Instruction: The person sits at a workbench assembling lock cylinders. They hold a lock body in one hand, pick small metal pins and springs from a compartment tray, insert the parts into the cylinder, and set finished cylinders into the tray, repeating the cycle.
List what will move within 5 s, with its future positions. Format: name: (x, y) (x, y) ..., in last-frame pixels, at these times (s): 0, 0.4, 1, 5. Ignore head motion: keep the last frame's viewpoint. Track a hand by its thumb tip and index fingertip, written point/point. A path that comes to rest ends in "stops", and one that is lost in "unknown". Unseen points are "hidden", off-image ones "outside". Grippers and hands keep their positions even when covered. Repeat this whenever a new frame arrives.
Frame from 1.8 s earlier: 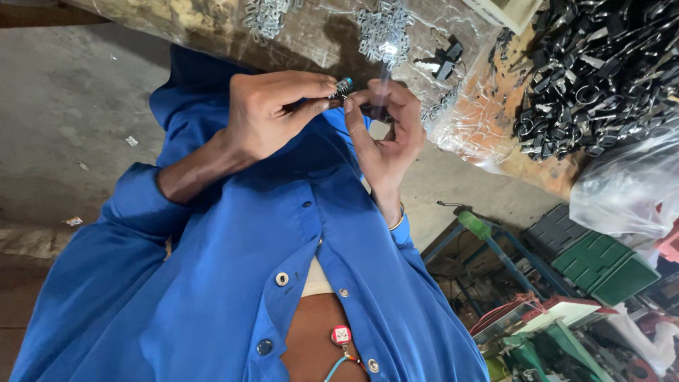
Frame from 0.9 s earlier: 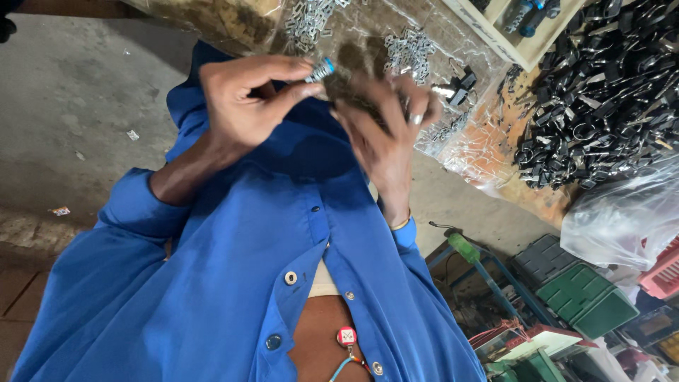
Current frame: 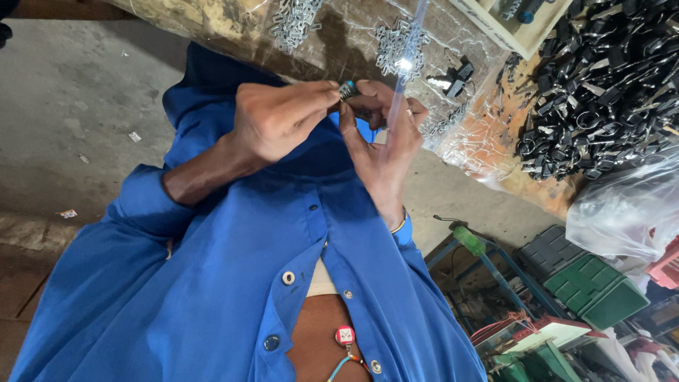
lock cylinder with blue cap: (346, 90) (366, 137) (366, 118) hidden
bunch of black-headed keys: (456, 79) (456, 79) (431, 137) (474, 55)
left hand: (328, 107)/(333, 94) (351, 141)/(366, 133) (359, 122)/(370, 105) outside
right hand: (341, 109)/(364, 82) (352, 157)/(371, 141) (428, 137)/(441, 124) outside

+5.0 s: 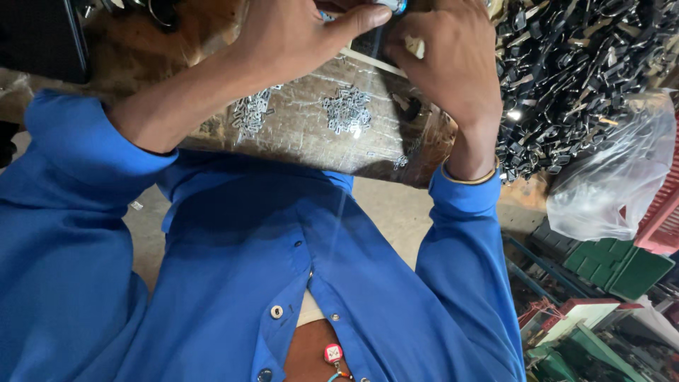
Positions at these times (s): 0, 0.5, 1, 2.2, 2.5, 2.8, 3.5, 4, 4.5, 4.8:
lock cylinder with blue cap: (389, 4) outside (384, 4) (378, 10) (383, 7) (379, 15) (386, 11) (389, 8) (381, 16) (381, 19)
right hand: (399, 49)/(406, 40) (396, 20)/(405, 4) (406, 11)/(412, 2) (387, 15)/outside (394, 13)/(400, 2) (384, 22)/(393, 8) (394, 19)/outside (405, 18)/(416, 6) (396, 16)/(401, 5) (393, 15)/(397, 5)

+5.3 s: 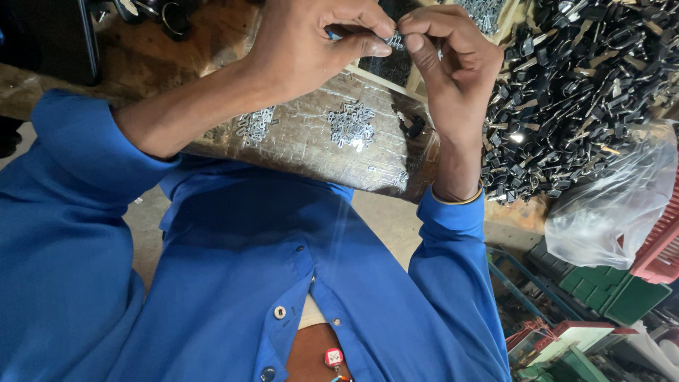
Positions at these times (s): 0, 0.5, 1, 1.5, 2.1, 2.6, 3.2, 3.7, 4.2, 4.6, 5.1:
lock cylinder with blue cap: (395, 40) (393, 36) (390, 43) (398, 40) (393, 42) (397, 38) (378, 103) (309, 182) (312, 175) stops
left hand: (376, 45)/(384, 29) (377, 47)/(382, 31) (381, 47)/(382, 36) (377, 48)/(377, 37) (376, 50)/(378, 38) (385, 47)/(379, 39) (350, 113)/(351, 104) (303, 188)/(302, 172) (305, 182)/(303, 169) stops
right hand: (408, 39)/(411, 27) (401, 39)/(406, 29) (400, 43)/(405, 29) (420, 38)/(424, 26) (402, 49)/(408, 35) (442, 75)/(447, 59) (404, 164)/(420, 157) (378, 194)/(398, 188) (348, 197)/(356, 196) (334, 182)/(338, 173) (319, 179)/(326, 174)

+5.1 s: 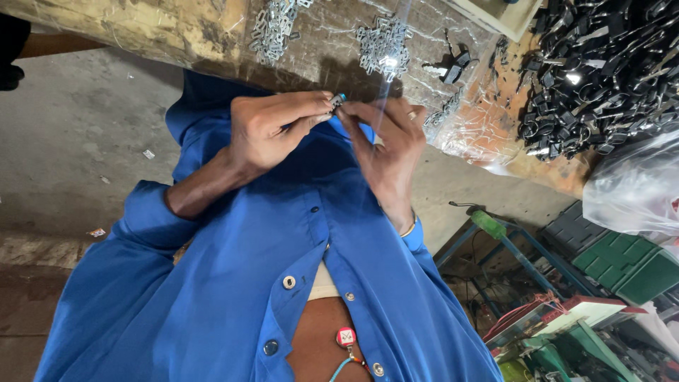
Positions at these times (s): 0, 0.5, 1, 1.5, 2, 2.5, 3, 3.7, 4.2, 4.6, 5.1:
lock cylinder with blue cap: (335, 102) (335, 101) (342, 103) (348, 107) (347, 112) (347, 107) (345, 105) (343, 103) (329, 98) (275, 77) (332, 99)
left hand: (323, 115)/(324, 99) (326, 114)/(324, 97) (334, 117)/(332, 98) (338, 122)/(338, 110) (338, 123)/(335, 108) (339, 117)/(334, 103) (337, 117)/(332, 103) (335, 116)/(332, 99) (319, 111)/(315, 97) (272, 91)/(261, 78) (326, 113)/(319, 96)
right hand: (343, 113)/(351, 105) (356, 127)/(361, 121) (359, 117)/(366, 110) (351, 124)/(363, 118) (405, 138)/(424, 127) (406, 130)/(414, 130) (396, 129)/(404, 119) (354, 116)/(359, 106) (335, 110)/(340, 94) (300, 111)/(307, 88) (349, 109)/(356, 104)

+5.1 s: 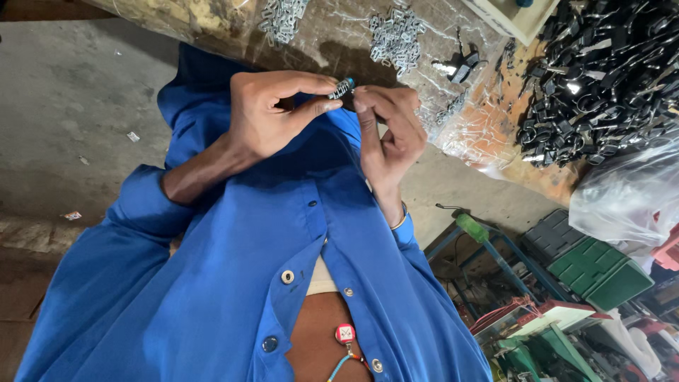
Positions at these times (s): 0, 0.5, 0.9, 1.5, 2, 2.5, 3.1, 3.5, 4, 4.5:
lock cylinder with blue cap: (341, 89) (330, 86) (310, 70) (348, 97) (357, 107) (358, 102) (358, 100) (364, 103) (366, 123) (367, 111)
bunch of black-headed keys: (463, 66) (463, 66) (463, 66) (463, 66) (463, 66) (463, 66) (463, 66) (463, 66) (463, 66) (413, 120)
left hand: (333, 103)/(328, 85) (318, 96)/(316, 83) (302, 84)/(295, 69) (334, 107)/(336, 90) (345, 117)/(345, 104) (347, 112)/(346, 96) (346, 109)/(349, 94) (343, 114)/(347, 107) (362, 129)/(374, 115) (361, 114)/(366, 100)
right hand: (357, 100)/(365, 96) (349, 78)/(361, 63) (327, 96)/(337, 76) (358, 110)/(363, 94) (382, 117)/(390, 107) (396, 133)/(405, 126) (360, 115)/(371, 103) (353, 117)/(377, 92) (444, 85)/(463, 70) (398, 125)/(411, 109)

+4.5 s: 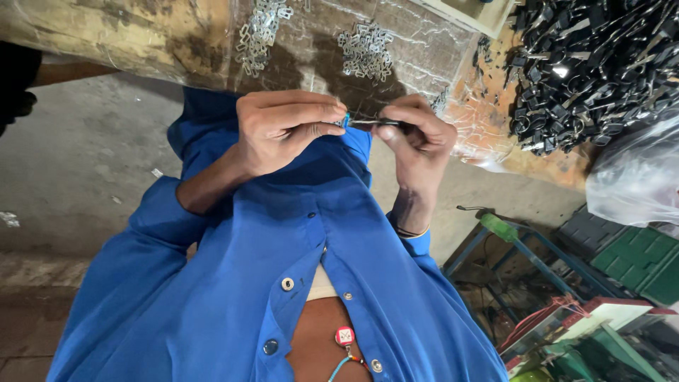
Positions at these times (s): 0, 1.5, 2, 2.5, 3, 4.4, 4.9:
lock cylinder with blue cap: (341, 121) (323, 135) (324, 131) (333, 140) (326, 129) hidden hidden
bunch of black-headed keys: (393, 124) (352, 143) (377, 120) (352, 125) hidden (483, 75) (447, 59)
left hand: (337, 125)/(337, 111) (316, 131)/(272, 123) (314, 127)/(271, 124) (323, 133)/(281, 132) (319, 132)/(271, 131) outside outside
right hand: (378, 131)/(388, 114) (351, 154)/(354, 143) (366, 138)/(368, 124) (343, 146)/(349, 129) (346, 145)/(343, 138) (477, 79)/(501, 72) (468, 27)/(483, 14)

